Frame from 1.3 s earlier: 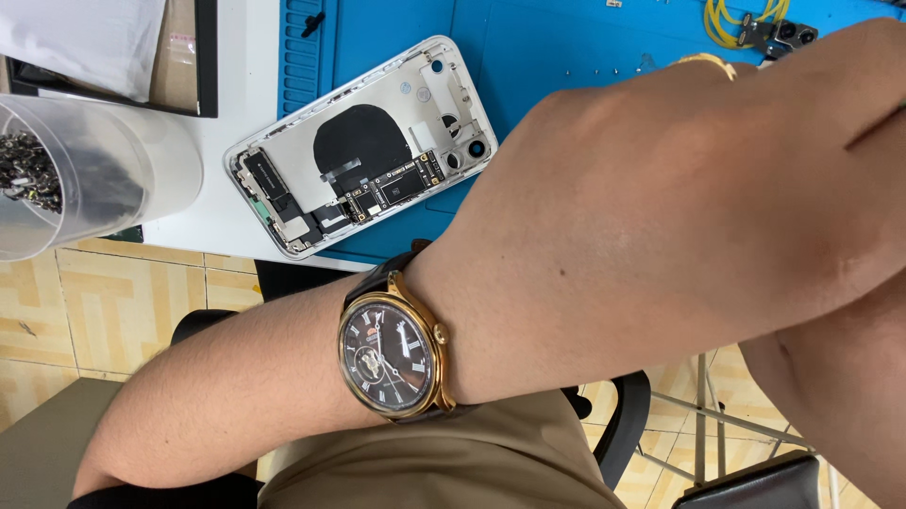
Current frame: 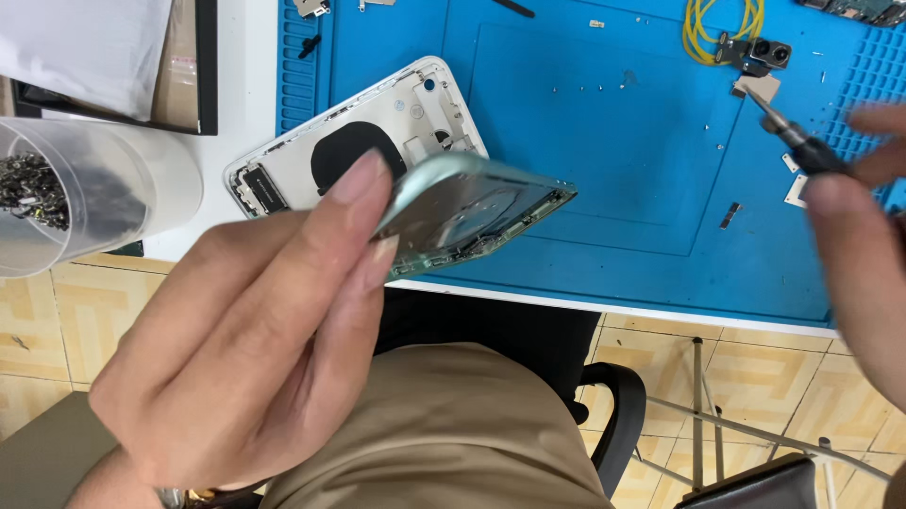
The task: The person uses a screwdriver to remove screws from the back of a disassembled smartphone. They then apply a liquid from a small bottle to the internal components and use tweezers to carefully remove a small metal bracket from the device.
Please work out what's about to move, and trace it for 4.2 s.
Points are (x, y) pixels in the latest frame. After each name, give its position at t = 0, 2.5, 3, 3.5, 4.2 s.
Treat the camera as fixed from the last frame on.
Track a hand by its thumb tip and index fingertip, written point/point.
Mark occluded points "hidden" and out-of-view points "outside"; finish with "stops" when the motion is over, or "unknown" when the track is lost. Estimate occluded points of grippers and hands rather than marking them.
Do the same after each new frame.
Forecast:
green phone housing: (460, 215) (754, 160) (745, 130) (690, 48) (683, 50)
left hand: (365, 233)/(365, 197) (467, 244)/(414, 112) (463, 223)/(403, 78) (453, 114)/outside (444, 127)/outside

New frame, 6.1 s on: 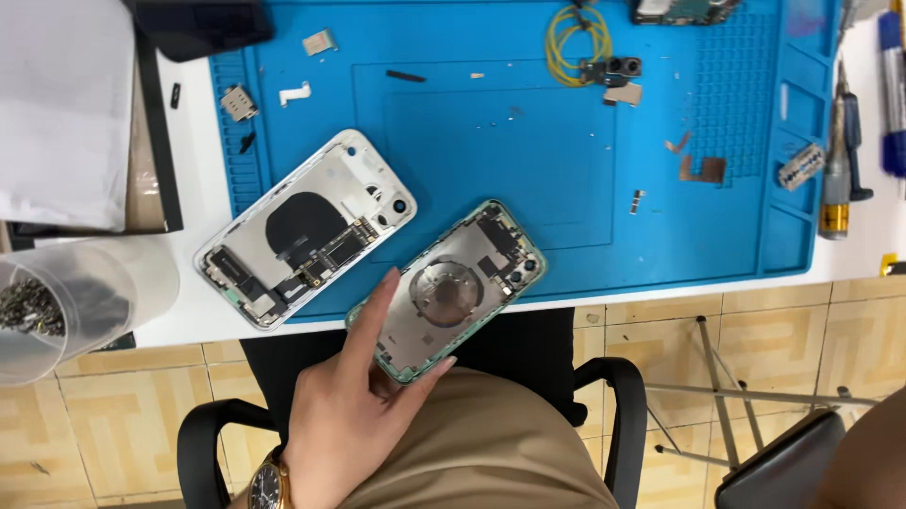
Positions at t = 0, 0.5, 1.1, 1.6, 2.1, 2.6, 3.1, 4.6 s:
green phone housing: (446, 293) (459, 283) (443, 280) (437, 277) (428, 276) (426, 279) (416, 287) (441, 289)
blue precision screwdriver: (851, 127) (895, 114) (611, 316) (430, 233) (454, 234) (445, 246) (383, 271) (536, 252)
left hand: (443, 375)/(390, 282) (417, 402)/(356, 328) (505, 342)/(483, 280) (513, 306)/(493, 250) (487, 283)/(491, 254) (481, 348)/(459, 291) (457, 366)/(439, 328) (477, 215)/(473, 243)

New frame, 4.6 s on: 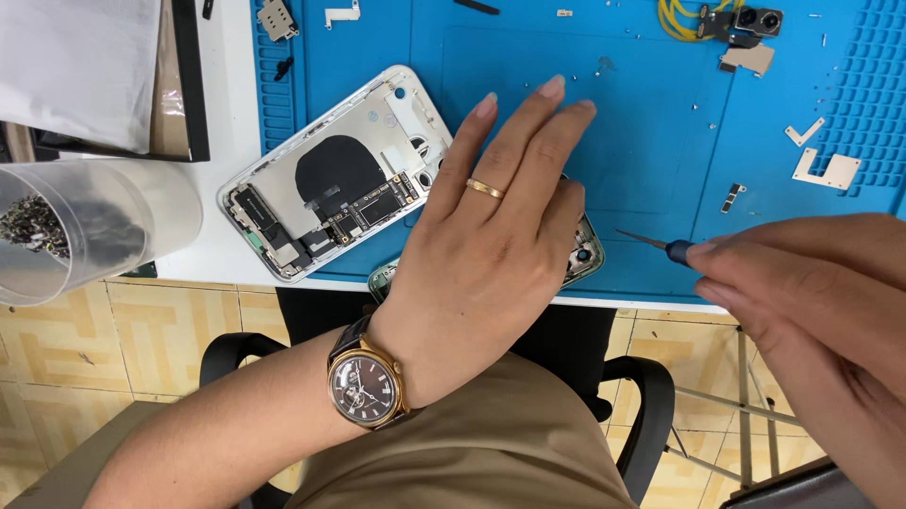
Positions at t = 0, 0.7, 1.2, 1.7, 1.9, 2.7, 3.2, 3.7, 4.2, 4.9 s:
green phone housing: (495, 262) (495, 262) (495, 262) (495, 262) (495, 262) (495, 262) (495, 262) (495, 262) (543, 295) (498, 488)
blue precision screwdriver: (687, 253) (791, 66) (788, 86) (741, 122) (747, 126) (777, 108) (875, 125) hidden hidden outside
left hand: (569, 186)/(556, 219) (571, 2)/outside (555, 14)/outside (514, 72)/(570, 49) (539, 126)/(583, 68) (603, 164)/(634, 72) (602, 137)/(644, 39) (551, 313)/(506, 186) (559, 308)/(515, 249) (502, 475)/(539, 397)
right hand: (712, 333)/(685, 250) (735, 77)/(759, 36) (730, 85)/(743, 60) (689, 137)/(695, 101) (698, 137)/(708, 102) (722, 113)/(729, 81) (852, 142)/(886, 89) unknown

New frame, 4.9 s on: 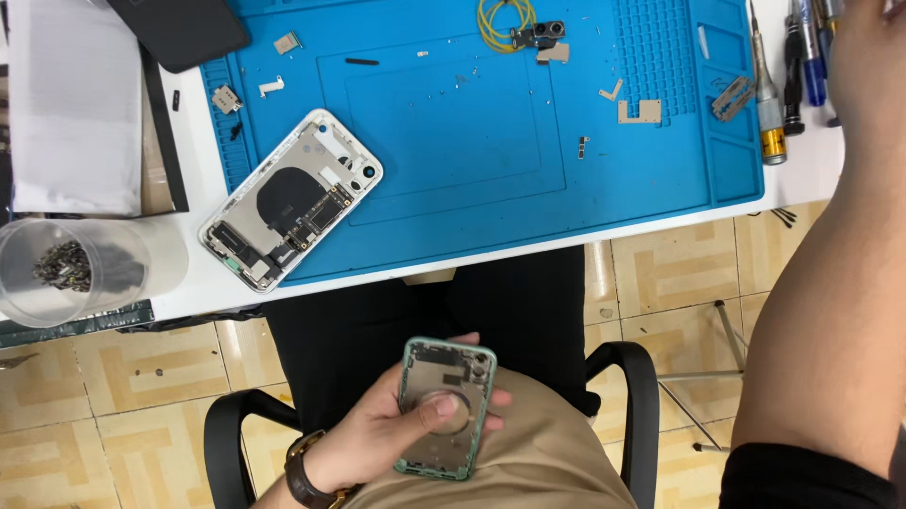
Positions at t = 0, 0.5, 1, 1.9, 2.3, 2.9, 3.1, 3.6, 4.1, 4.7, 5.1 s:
green phone housing: (444, 409) (462, 441) (339, 347) (372, 311) (373, 314) (387, 315) (368, 315) (408, 314) (407, 312) (393, 318) (398, 316)
small needle-tip bottle: hidden hidden hidden (442, 331) (446, 334) (445, 331) (440, 333) (428, 317) (406, 315) (404, 302) (394, 298)
left hand: (452, 405)/(481, 350) (470, 453)/(502, 471) (364, 357)/(429, 296) (384, 329)/(432, 277) (385, 327)/(435, 277) (394, 330)/(432, 292) (383, 329)/(430, 277) (413, 326)/(429, 316) (415, 329)/(424, 322) (404, 334)/(431, 322) (410, 331)/(419, 326)

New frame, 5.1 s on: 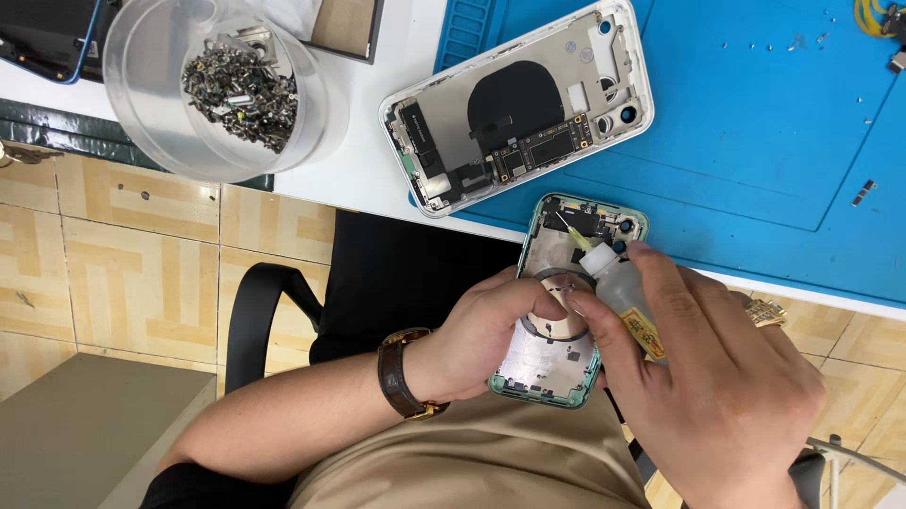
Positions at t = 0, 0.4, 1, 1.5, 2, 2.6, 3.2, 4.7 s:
green phone housing: (566, 300) (566, 298) (562, 301) (563, 302) (558, 302) (585, 323) (608, 342) (596, 327)
small needle-tip bottle: (627, 301) (631, 292) (623, 320) outside outside outside hidden hidden
metal tweezers: hidden hidden hidden hidden hidden outside hidden (675, 379)
left hand: (555, 314)/(563, 310) (555, 312)/(569, 307) (540, 310)/(568, 312) (529, 229)/(634, 277) (528, 227)/(618, 282) (564, 251)/(644, 294) (582, 276)/(674, 320) (553, 249)/(673, 310)
right hand: (576, 310)/(637, 262) (573, 308)/(642, 261) (566, 332)/(619, 282) outside unknown

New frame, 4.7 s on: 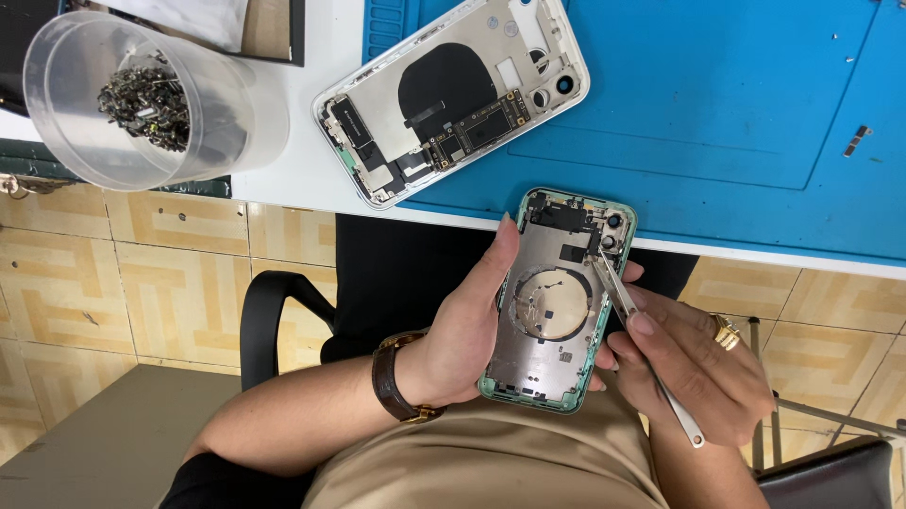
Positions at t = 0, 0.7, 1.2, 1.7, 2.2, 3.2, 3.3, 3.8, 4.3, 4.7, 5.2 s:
metal tweezers: (648, 349) (656, 332) (660, 329) (645, 335) (632, 342) (591, 345) (588, 345) (582, 339) (579, 338) (577, 340) (624, 377)
left hand: (504, 223)/(639, 277) (507, 219)/(630, 281) (506, 218)/(621, 290) (511, 218)/(633, 271) (504, 222)/(631, 258) (501, 232)/(614, 236) (502, 234)/(614, 236) (496, 241)/(617, 240) (493, 243)/(616, 246) (493, 241)/(615, 243) (497, 242)/(614, 236)
right hand: (616, 340)/(639, 327) (624, 318)/(634, 315) (636, 318)/(636, 318) (627, 316)/(625, 319) (608, 327)/(613, 323) (584, 365)/(579, 327) (579, 367)/(578, 328) (573, 361)/(573, 323) (571, 358)/(571, 319) (569, 361)/(570, 323) (618, 403)/(634, 363)

